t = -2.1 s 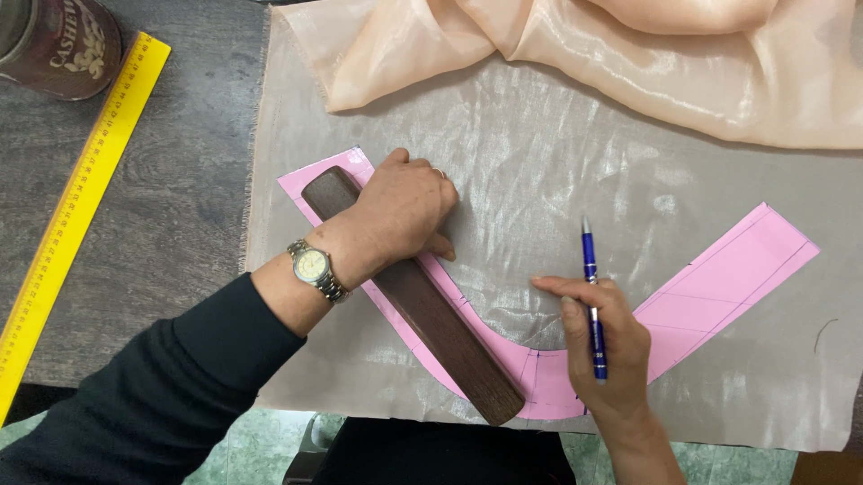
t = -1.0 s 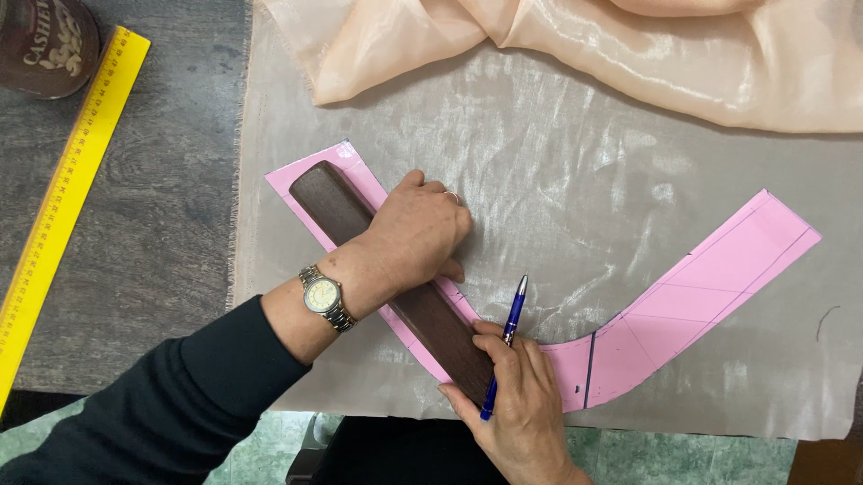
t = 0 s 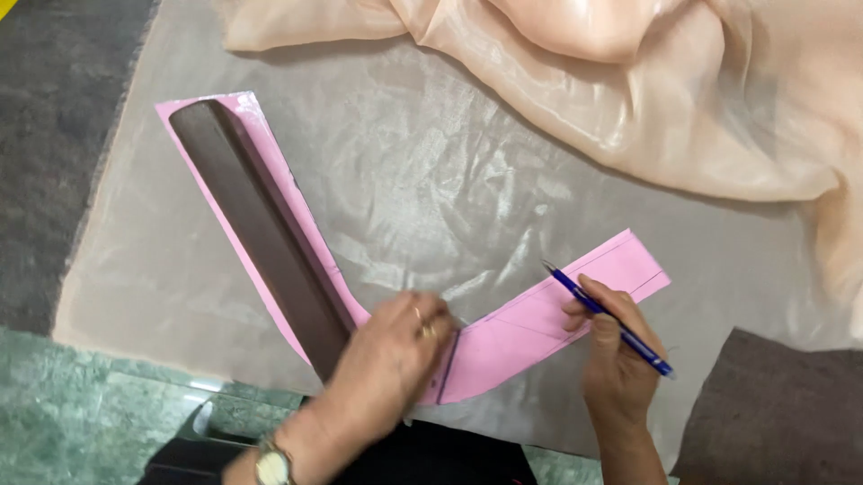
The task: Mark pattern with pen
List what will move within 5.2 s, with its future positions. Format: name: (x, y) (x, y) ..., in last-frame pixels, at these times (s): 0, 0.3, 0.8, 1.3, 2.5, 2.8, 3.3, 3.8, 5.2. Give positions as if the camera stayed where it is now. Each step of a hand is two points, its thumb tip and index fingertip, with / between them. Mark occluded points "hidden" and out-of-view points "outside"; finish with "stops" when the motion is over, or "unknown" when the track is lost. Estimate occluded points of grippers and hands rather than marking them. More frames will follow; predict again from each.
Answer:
blue pen: (608, 319) (640, 301) (563, 321) (559, 324) (558, 319) stops
left hand: (443, 339)/(452, 325) (488, 391)/(487, 362) (507, 401)/(498, 354) (509, 399)/(498, 352) (518, 389)/(502, 345) (516, 391)/(505, 343) (518, 389)/(503, 342) (518, 388)/(502, 342) (519, 384)/(508, 336)
right hand: (602, 309)/(585, 280) (613, 297)/(610, 269) (531, 327)/(527, 315) stops

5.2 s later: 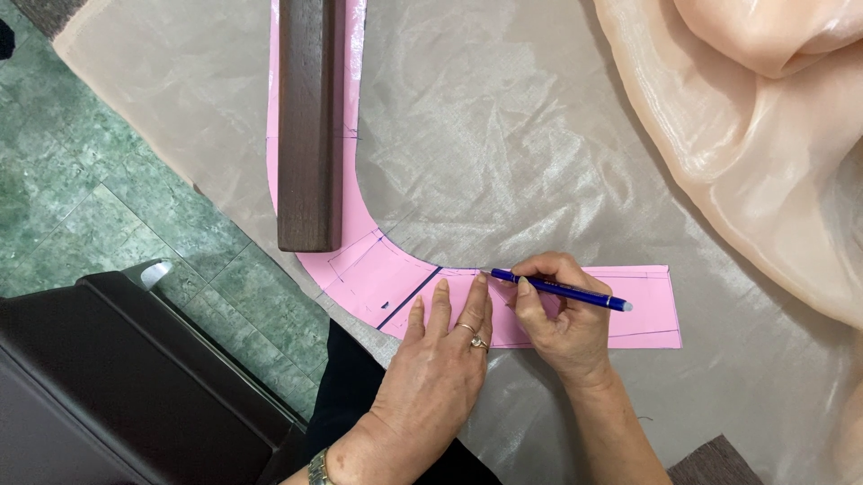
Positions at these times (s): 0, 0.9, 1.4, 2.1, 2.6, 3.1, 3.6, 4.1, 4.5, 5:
blue pen: (557, 288) (561, 285) (577, 288) (580, 288) (588, 288) (613, 289) (611, 288) (605, 289) (657, 294) (695, 303)
left hand: (472, 351)/(489, 293) (479, 356)/(495, 295) (479, 355)/(493, 296) (483, 351)/(500, 291) (489, 355)/(510, 292) (489, 353)/(511, 292) (538, 351)/(544, 295) (540, 353)/(551, 297) (514, 359)/(542, 298) (450, 334)/(440, 272)
right hand: (519, 278)/(519, 272) (522, 276)/(521, 270) (537, 275)/(537, 274) (544, 277)/(542, 274) (549, 277)/(547, 273) (571, 273)/(569, 276) (568, 274)/(567, 271) (567, 278)/(566, 274) (614, 278)/(614, 275) (657, 287)/(651, 283)

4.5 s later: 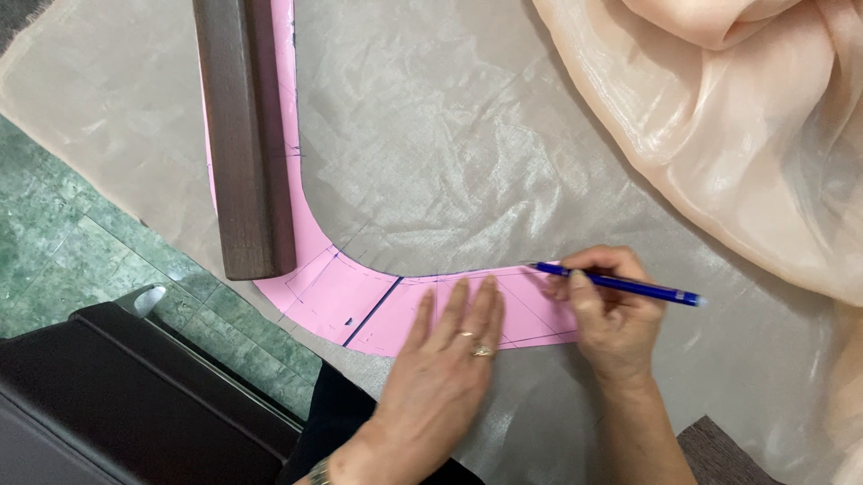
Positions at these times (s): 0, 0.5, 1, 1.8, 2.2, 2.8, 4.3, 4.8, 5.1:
blue pen: (615, 283) (654, 288) (639, 283) (573, 270) (605, 276) (631, 279) (584, 271) (581, 272) (594, 271)
left hand: (479, 361)/(502, 297) (412, 343)/(392, 282) (432, 342)/(429, 293) (522, 354)/(529, 295) (477, 360)/(503, 306) (433, 353)/(444, 316) (516, 345)/(529, 293) stops
right hand: (571, 270)/(571, 267) (616, 275)/(611, 271) (600, 272)/(595, 267) (535, 268)/(532, 266) (563, 264)/(563, 258) (592, 269)/(588, 263) (545, 268)/(541, 269) (539, 269)/(536, 270) (551, 268)/(549, 267)

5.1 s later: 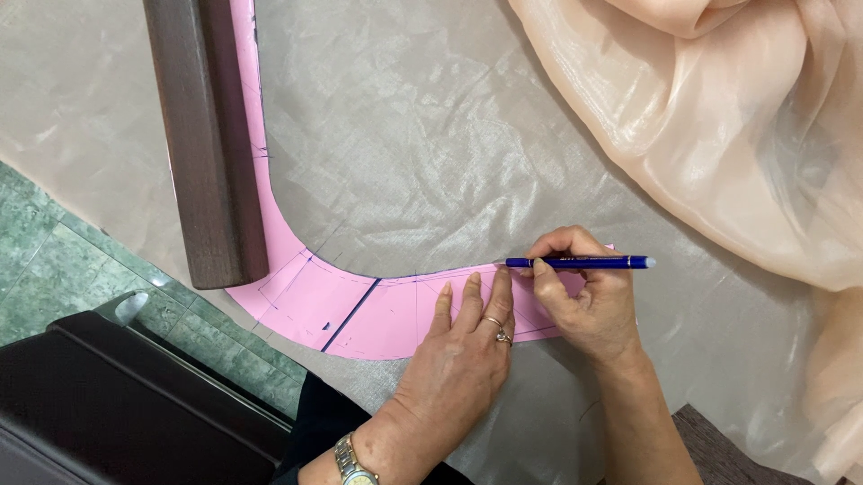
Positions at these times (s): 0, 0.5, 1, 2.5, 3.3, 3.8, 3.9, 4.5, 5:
blue pen: (573, 263) (589, 261) (583, 262) (614, 259) (622, 326) (625, 326) (653, 331) (634, 263) (625, 263)
left hand: (497, 341)/(511, 291) (497, 343)/(512, 292) (498, 343)/(513, 294) (506, 342)/(521, 297) (508, 341)/(521, 292) (580, 336)/(598, 287) (572, 336)/(590, 290) (579, 339)/(584, 302) (575, 337)/(584, 303)
right hand: (530, 261)/(529, 260) (546, 257)/(545, 259) (542, 260)/(538, 259) (575, 257)/(571, 256) (590, 314)/(596, 301) (598, 314)/(600, 298) (626, 314)/(626, 287) (602, 253)/(591, 258) (590, 252)/(583, 261)

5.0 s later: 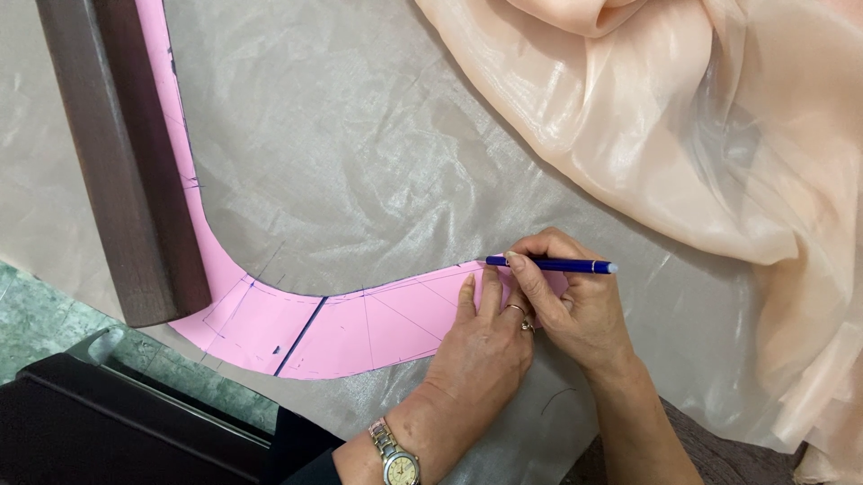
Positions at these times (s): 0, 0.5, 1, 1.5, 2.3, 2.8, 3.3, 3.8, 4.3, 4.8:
blue pen: (546, 264) (562, 263) (565, 261) (584, 256) (588, 255) (594, 254) (612, 252) (608, 253) (624, 249) (627, 249)
left hand: (520, 337)/(528, 303) (522, 333)/(528, 293) (522, 331)/(526, 296) (520, 334)/(531, 291) (525, 333)/(530, 291) (523, 336)/(527, 299) (524, 338)/(532, 296) (525, 335)/(535, 293) (529, 330)/(543, 288) (525, 330)/(544, 285)
right hand: (512, 257)/(508, 265) (529, 251)/(524, 262) (531, 248)/(529, 261) (552, 242)/(550, 255) (556, 242)/(554, 255) (561, 240)/(556, 256) (581, 236)/(575, 250) (576, 236)/(572, 252) (595, 233)/(588, 244) (595, 231)/(590, 241)

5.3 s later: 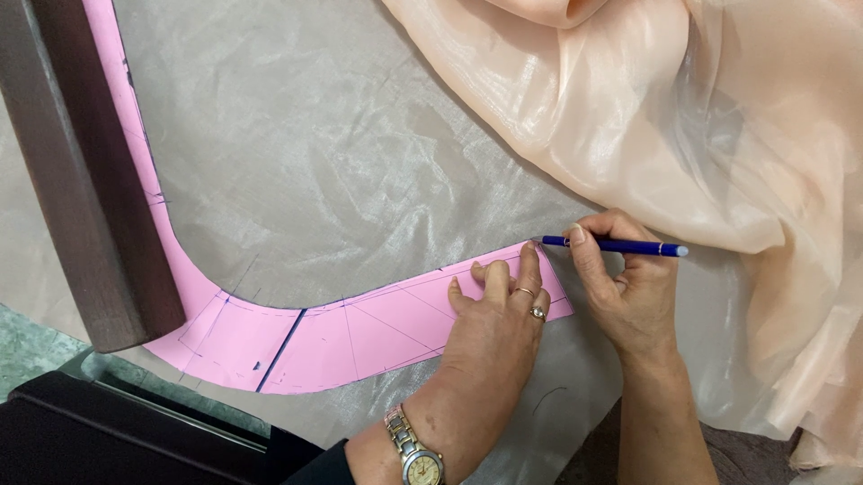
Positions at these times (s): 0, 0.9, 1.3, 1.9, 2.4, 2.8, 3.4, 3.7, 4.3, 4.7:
blue pen: (610, 245) (627, 282) (616, 278) (616, 280) (623, 291) (621, 289) (628, 300) (633, 306) (634, 309) (641, 316)
left hand: (512, 328)/(533, 280) (513, 325)/(540, 277) (514, 324)/(543, 281) (512, 321)/(539, 275) (508, 324)/(539, 279) (507, 320)/(537, 268) (508, 323)/(547, 273) (507, 324)/(547, 276) (511, 329)/(555, 284) (510, 332)/(556, 285)
right hand: (578, 229)/(572, 240) (592, 263)/(594, 256) (587, 263)/(584, 254) (585, 265)/(582, 255) (593, 272)/(588, 266) (591, 271)/(585, 265) (598, 282)/(593, 279) (603, 288)/(597, 288) (605, 291)/(598, 287) (612, 297)/(606, 296)

